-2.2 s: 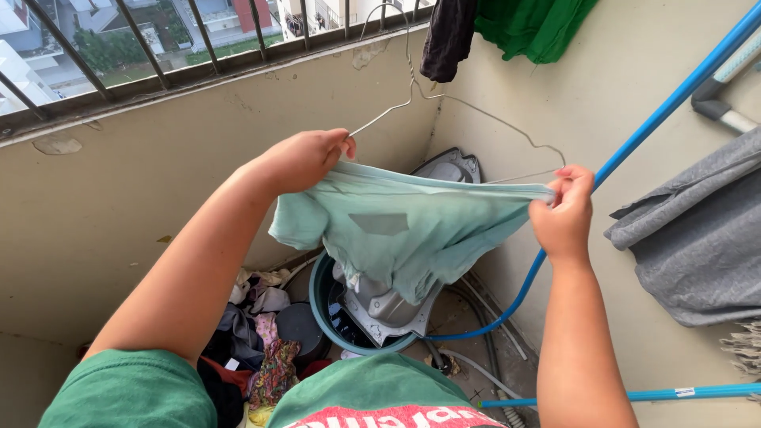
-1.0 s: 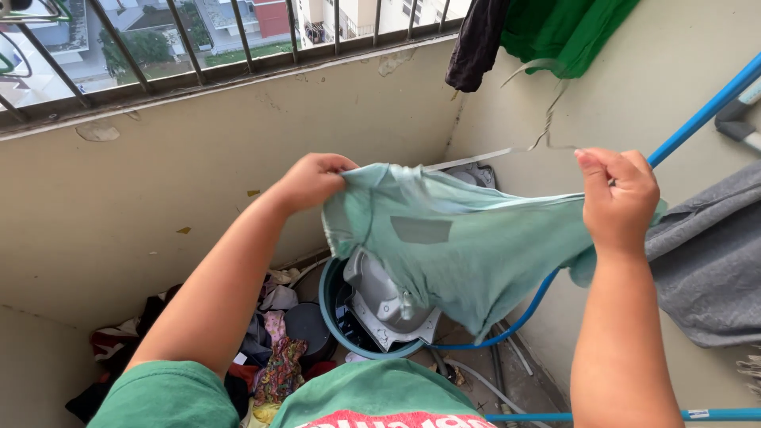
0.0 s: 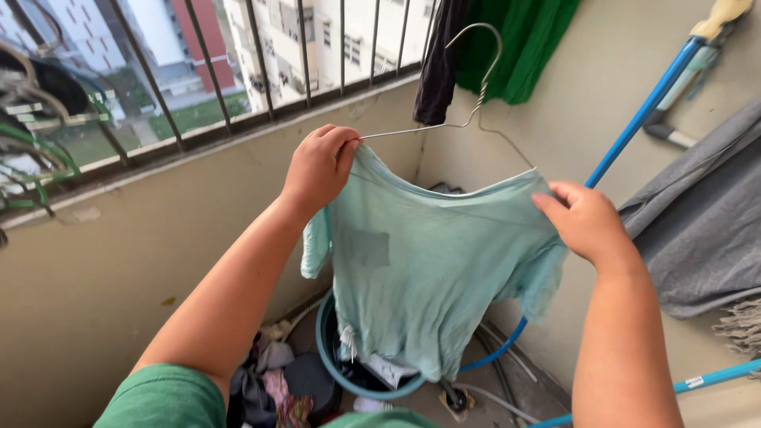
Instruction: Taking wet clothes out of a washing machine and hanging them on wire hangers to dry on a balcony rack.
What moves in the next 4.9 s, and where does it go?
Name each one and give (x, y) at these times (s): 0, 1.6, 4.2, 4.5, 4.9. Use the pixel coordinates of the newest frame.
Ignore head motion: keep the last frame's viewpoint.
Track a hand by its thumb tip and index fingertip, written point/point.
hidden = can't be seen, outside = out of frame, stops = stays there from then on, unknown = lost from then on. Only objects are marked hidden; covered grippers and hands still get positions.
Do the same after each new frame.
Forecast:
mint green T-shirt: (422, 267) outside hidden hidden hidden
left hand: (355, 142)/(359, 139) outside outside outside outside
right hand: (535, 189)/(533, 183) outside unknown

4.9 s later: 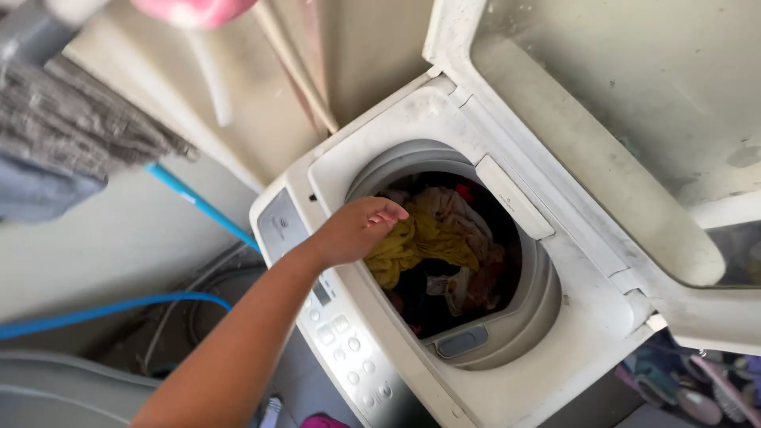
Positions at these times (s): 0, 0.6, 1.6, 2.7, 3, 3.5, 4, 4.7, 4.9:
black T-shirt: hidden hidden hidden (498, 228) (406, 228) outside outside outside outside
mustard yellow garment: (416, 241) (437, 231) (468, 290) (468, 290) (468, 290) hidden hidden hidden hidden
light pink garment: hidden (415, 191) (418, 215) hidden hidden hidden hidden hidden hidden
left hand: (391, 213)/(402, 210) (417, 219)/(412, 210) (404, 210)/(405, 194) (460, 232)/(466, 233) (373, 82)/(412, 111) unknown

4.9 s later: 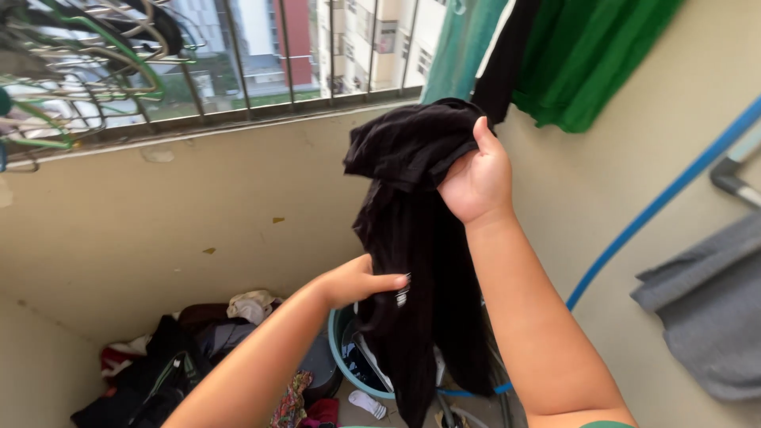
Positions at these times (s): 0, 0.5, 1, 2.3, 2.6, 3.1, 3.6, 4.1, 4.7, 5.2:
black T-shirt: (416, 238) (406, 235) (317, 277) (235, 267) (177, 274) (180, 250) (223, 269) (294, 255) (401, 236) (419, 266)
white wire hanger: hidden hidden hidden hidden hidden outside (311, 88) (400, 186) (456, 185) (415, 163)
left hand: (395, 280)/(401, 274) (316, 186)/(324, 186) (300, 186)/(306, 189) (119, 266)/(162, 247) (111, 229)/(126, 183) (115, 220)/(130, 171) (161, 188)/(178, 155) (296, 171)/(316, 152) (409, 130)/(405, 152) (423, 166)/(393, 184)
right hand: (481, 113)/(439, 110) (485, 108)/(453, 132) (355, 176)/(345, 169) (276, 186)/(265, 184) outside outside (365, 76)/(349, 69) (468, 184)/(449, 174) (462, 209)/(461, 207) (553, 215)/(554, 209)

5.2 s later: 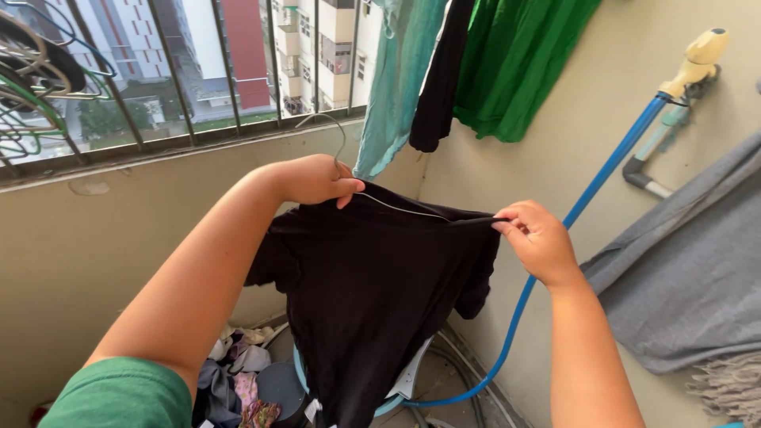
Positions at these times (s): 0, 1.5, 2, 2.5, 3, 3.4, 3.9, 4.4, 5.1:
black T-shirt: (375, 285) (410, 215) outside outside outside outside (301, 111) hidden hidden
white wire hanger: (357, 184) (429, 68) outside outside outside outside hidden hidden hidden
left hand: (365, 187)/(338, 207) (389, 84)/(394, 89) outside outside outside (310, 57)/(324, 50) (406, 295)/(412, 293) outside outside
right hand: (494, 226)/(495, 220) (517, 174)/(514, 175) outside outside outside (343, 22)/outside (459, 351)/(462, 343) outside outside

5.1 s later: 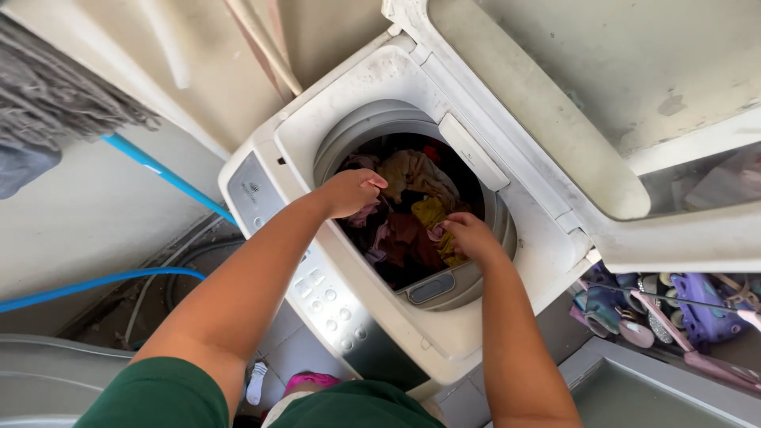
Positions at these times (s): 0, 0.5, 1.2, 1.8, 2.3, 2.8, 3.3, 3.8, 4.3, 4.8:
black and white tie-dye garment: hidden hidden hidden hidden (417, 125) (417, 125) (417, 125) (405, 209) (402, 239) (403, 257)
mustard yellow garment: (438, 228) (438, 228) (428, 203) (392, 200) (401, 223) (399, 229) (399, 236) (380, 215) (380, 222) (387, 228)
light pink garment: (363, 212) (363, 212) (378, 187) (357, 204) (369, 233) (379, 223) (381, 221) (370, 224) (377, 216) (388, 204)
beige garment: (416, 174) (416, 174) (416, 174) (416, 174) (398, 192) (405, 238) stops
red garment: (430, 152) (430, 152) (430, 152) (430, 152) (430, 152) (428, 147) (434, 193) (441, 248) (447, 250) (434, 253)
rust brown garment: (407, 235) (416, 208) (401, 214) hidden hidden hidden hidden hidden hidden hidden
left hand: (374, 192)/(383, 186) (379, 155)/(379, 146) (376, 168)/(377, 159) (370, 168)/(369, 160) (388, 194)/(385, 182) (389, 194)/(386, 184) (390, 199)/(388, 191) (390, 191)/(386, 183) (390, 191)/(386, 182) (399, 185)/(395, 174)
right hand: (445, 220)/(447, 217) (415, 200)/(418, 181) (409, 207)/(417, 210) (402, 164)/(423, 146) (396, 221)/(410, 214) (406, 188)/(414, 192) (411, 201)/(410, 190) (406, 265)/(396, 258) (408, 259)/(406, 220) (430, 198)/(423, 203)

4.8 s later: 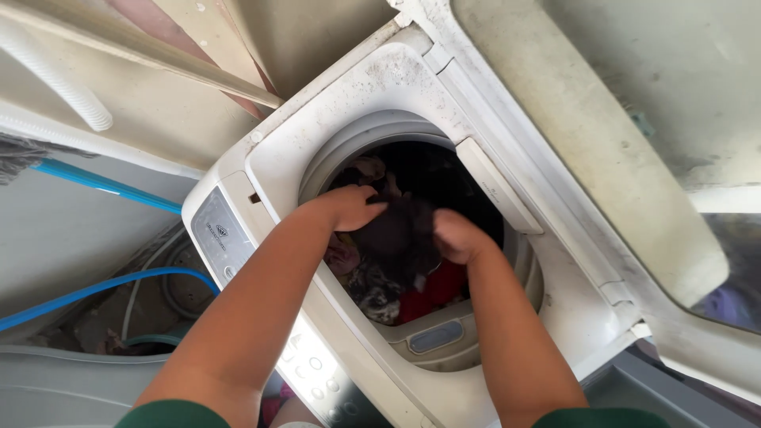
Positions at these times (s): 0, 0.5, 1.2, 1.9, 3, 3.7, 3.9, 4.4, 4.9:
black and white tie-dye garment: (375, 291) (415, 224) (306, 204) hidden outside hidden hidden hidden hidden
left hand: (381, 209)/(380, 193) (408, 208)/(402, 209) (141, 110)/(162, 71) unknown
right hand: (418, 227)/(410, 230) (486, 190)/(440, 193) (520, 221)/(527, 171) outside unknown

